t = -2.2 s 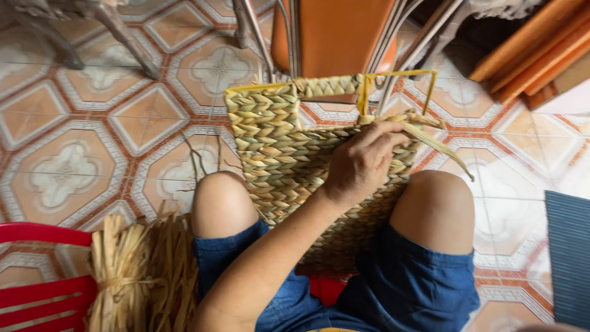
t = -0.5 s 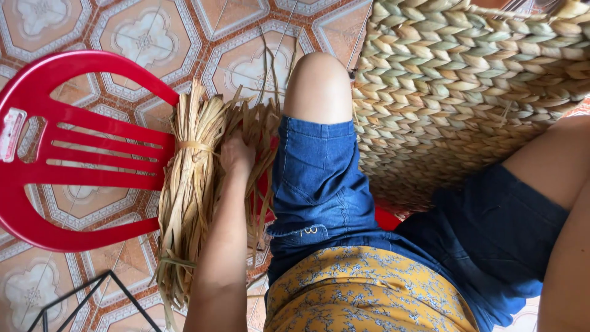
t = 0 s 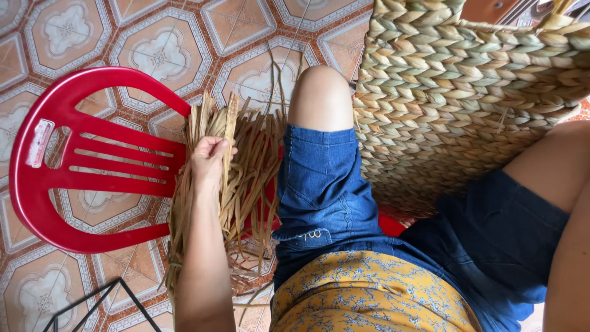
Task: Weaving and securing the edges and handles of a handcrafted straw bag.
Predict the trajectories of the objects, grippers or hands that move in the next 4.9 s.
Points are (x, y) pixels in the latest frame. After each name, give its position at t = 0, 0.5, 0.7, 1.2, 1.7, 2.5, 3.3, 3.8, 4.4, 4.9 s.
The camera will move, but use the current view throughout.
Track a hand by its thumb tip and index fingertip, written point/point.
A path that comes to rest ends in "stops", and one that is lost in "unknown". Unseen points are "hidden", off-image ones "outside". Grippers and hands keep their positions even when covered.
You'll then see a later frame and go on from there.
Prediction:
woven straw bag with yellow frame: hidden (446, 116) (455, 111) (472, 55) (491, 49) (486, 48) (489, 49) (446, 66) (480, 54) (466, 55)
long pale straw strand: (228, 148) (236, 131) (311, 87) (584, 60) hidden hidden hidden outside outside (578, 58)
left hand: (226, 142)/(227, 140) (246, 124)/(268, 128) (324, 83)/(346, 109) outside/(575, 73) (589, 19)/outside (581, 29)/outside outside/(589, 27) (576, 21)/(555, 30) outside outside

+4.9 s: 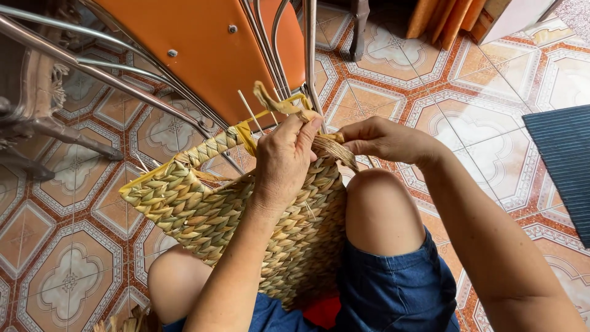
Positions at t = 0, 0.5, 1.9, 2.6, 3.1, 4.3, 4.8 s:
woven straw bag with yellow frame: (254, 210) (254, 213) (251, 220) (253, 223) (256, 224) (250, 216) (255, 222)
long pale straw strand: (337, 149) (328, 134) (304, 84) (304, 162) (301, 228) (245, 291) (215, 199)
greenish straw strand: (275, 103) (280, 97) (459, 109) (449, 84) (410, 147) hidden hidden
left hand: (317, 123)/(319, 120) (320, 123)/(323, 123) (319, 146)/(301, 151) (318, 197)/(324, 199) outside (293, 178)/(283, 146) (257, 152)/(284, 151)
right hand: (347, 147)/(332, 147) (336, 133)/(331, 124) (327, 145)/(319, 138) (332, 149)/(322, 136) (339, 138)/(325, 123) (327, 119)/(322, 115) (303, 141)/(301, 132)

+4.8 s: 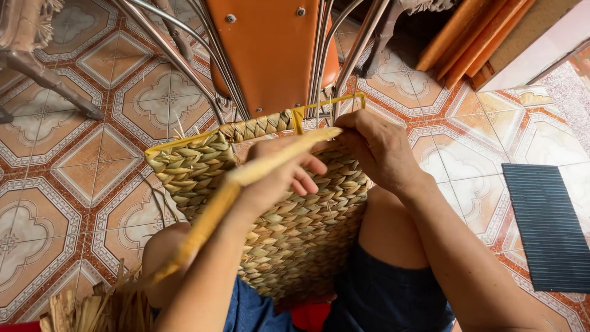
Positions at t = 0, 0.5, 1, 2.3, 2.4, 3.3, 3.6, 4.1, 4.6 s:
woven straw bag with yellow frame: (277, 207) (277, 202) (271, 207) (279, 210) (279, 210) (274, 241) (279, 237) (278, 242) (275, 212)
long pale straw strand: (244, 175) (270, 206) (322, 172) (295, 170) (285, 175) (219, 146) (214, 52) (270, 27) (295, 221)
greenish straw strand: hidden hidden (230, 177) (278, 153) (274, 152) hidden hidden hidden hidden
left hand: (298, 136)/(323, 142) (331, 167)/(334, 155) (303, 175)/(298, 148) (277, 156)/(271, 160) (267, 157)/(261, 153) (305, 220)/(281, 208) (307, 190)/(297, 184) (313, 148)/(308, 132) (315, 154)/(312, 146)
right hand: (340, 136)/(341, 126) (335, 136)/(330, 128) (342, 134)/(345, 126) (320, 139)/(323, 134) (321, 136)/(323, 131) (311, 163)/(311, 150) (317, 160)/(321, 148) (319, 186)/(312, 159) (367, 65)/(358, 67)

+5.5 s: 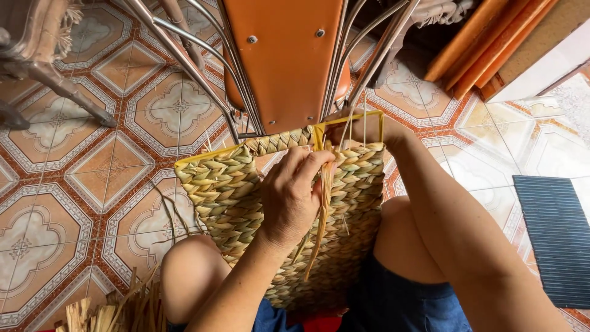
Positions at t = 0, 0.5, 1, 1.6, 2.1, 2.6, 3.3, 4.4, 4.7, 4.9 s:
long pale straw strand: (324, 212) (321, 157) (323, 155) (287, 166) (191, 201) (182, 164) (433, 126) (329, 230) (331, 244) (334, 248)
greenish straw strand: (302, 245) (305, 235) (312, 215) (312, 215) (312, 215) (312, 215) hidden hidden hidden hidden
left hand: (335, 168)/(330, 157) (331, 162)/(326, 151) (321, 160)/(317, 152) (269, 188)/(264, 197) (40, 267)/(56, 288) unknown
right hand: (332, 140)/(318, 133) (330, 148)/(323, 145) (332, 135)/(321, 137) (325, 141)/(320, 136) (420, 80)/(414, 82) (310, 174)/(313, 150) (467, 118)/(441, 123) (333, 146)/(317, 134) (331, 135)/(329, 130) (344, 135)/(336, 137)

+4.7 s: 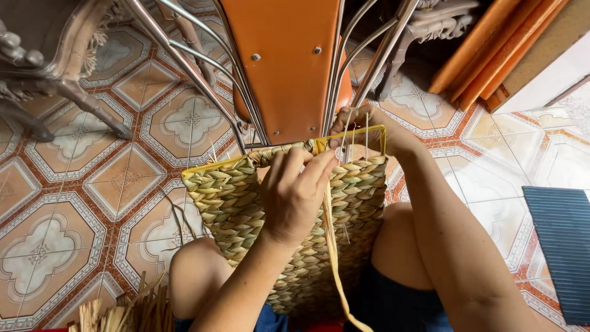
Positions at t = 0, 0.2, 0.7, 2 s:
long pale straw strand: (334, 254) (337, 258) (340, 259) (421, 154)
left hand: (333, 161)/(328, 151) (329, 160)/(325, 147) (323, 171)/(319, 169) (324, 162)/(333, 155)
right hand: (335, 144)/(334, 140) (347, 145)/(340, 147) (410, 141)/(399, 148) (374, 154)/(364, 137)

